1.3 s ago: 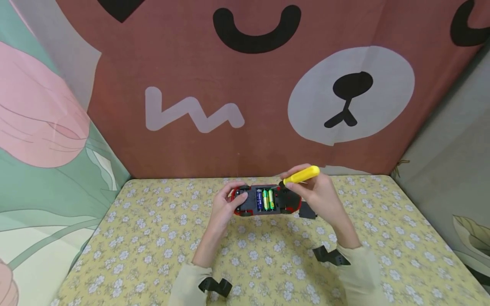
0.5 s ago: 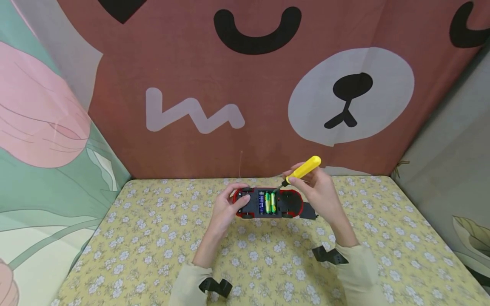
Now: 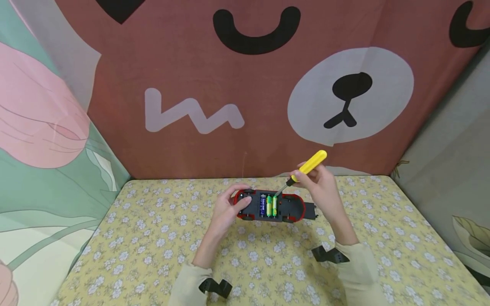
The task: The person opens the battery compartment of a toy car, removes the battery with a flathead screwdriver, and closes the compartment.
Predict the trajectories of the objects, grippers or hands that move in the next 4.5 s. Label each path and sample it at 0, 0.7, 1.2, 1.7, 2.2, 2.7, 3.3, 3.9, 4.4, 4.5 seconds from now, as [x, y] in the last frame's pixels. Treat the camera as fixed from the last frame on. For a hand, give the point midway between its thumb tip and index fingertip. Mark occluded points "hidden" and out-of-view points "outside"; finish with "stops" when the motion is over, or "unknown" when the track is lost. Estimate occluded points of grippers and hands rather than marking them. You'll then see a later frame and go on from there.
yellow-handled screwdriver: [303, 171] [315, 169] [321, 171] [326, 174] [326, 179] [327, 183] [330, 187] [332, 195] [333, 206] [333, 206]
right hand: [297, 170] [313, 161] [320, 163] [326, 167] [328, 171] [329, 173] [332, 178] [336, 187] [336, 196] [337, 198]

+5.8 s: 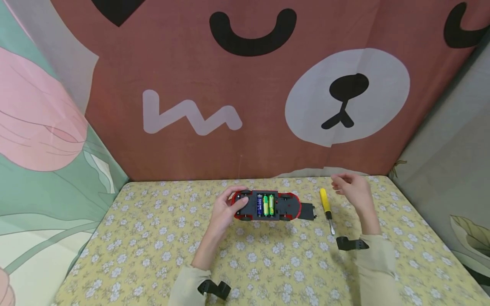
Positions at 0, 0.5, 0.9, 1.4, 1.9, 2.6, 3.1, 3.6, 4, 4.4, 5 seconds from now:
right hand: [335, 176] [329, 170] [317, 173] [295, 182] [273, 192] [262, 200] stops

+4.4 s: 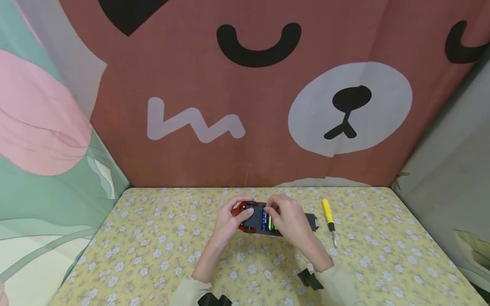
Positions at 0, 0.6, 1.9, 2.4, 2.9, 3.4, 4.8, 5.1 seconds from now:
red toy car: [266, 218] [265, 218] [264, 213] [262, 212] [257, 209] [255, 206] [249, 205] [248, 206]
dark blue battery: [265, 219] [263, 219] [283, 202] [292, 197] [295, 195] [295, 195] [288, 212] [287, 218]
green and yellow battery: [270, 223] [268, 223] [265, 212] [262, 211] [257, 208] [255, 206] [249, 204] [248, 205]
green and yellow battery: hidden hidden [271, 212] [268, 211] [263, 207] [261, 205] [254, 204] [255, 205]
left hand: [255, 205] [253, 204] [249, 201] [246, 200] [241, 197] [237, 196] [231, 197] [231, 197]
right hand: [267, 211] [267, 212] [281, 193] [290, 188] [295, 186] [296, 187] [289, 205] [286, 211]

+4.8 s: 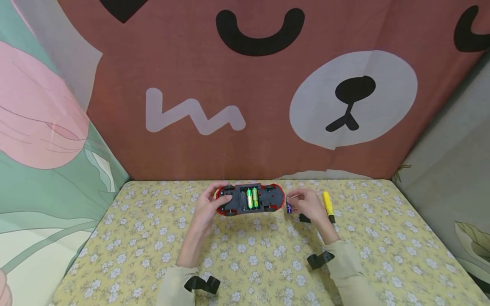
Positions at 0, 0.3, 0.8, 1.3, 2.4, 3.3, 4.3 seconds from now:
dark blue battery: [289, 206] [288, 211] [286, 216] [286, 218] [287, 218] [287, 218] hidden
right hand: [289, 198] [287, 204] [286, 209] [285, 212] [291, 195] [281, 190] [258, 210]

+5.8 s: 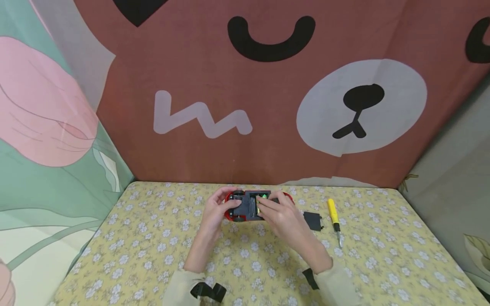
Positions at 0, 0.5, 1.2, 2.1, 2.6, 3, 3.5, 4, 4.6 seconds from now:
green and yellow battery: [259, 207] [258, 203] hidden hidden hidden [269, 210] [287, 198] [295, 195] [301, 192]
green and yellow battery: [264, 197] [264, 196] [267, 197] hidden hidden hidden [267, 207] [265, 207] [263, 205]
right hand: [259, 210] [261, 210] [257, 210] [262, 208] [261, 207] [268, 200] [290, 188] [299, 184] [305, 182]

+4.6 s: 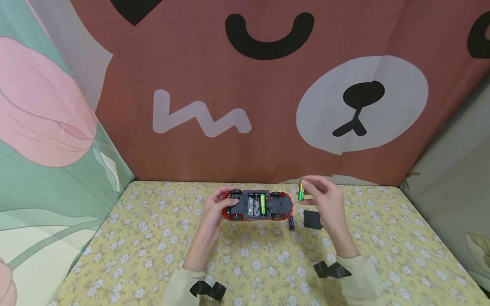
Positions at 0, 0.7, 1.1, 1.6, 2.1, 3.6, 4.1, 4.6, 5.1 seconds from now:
green and yellow battery: [301, 190] [303, 192] [305, 193] [304, 196] [304, 199] [300, 214] [299, 219] [296, 222] [296, 223]
right hand: [305, 180] [307, 181] [307, 183] [306, 186] [306, 189] [301, 205] [300, 210] [298, 213] [297, 216]

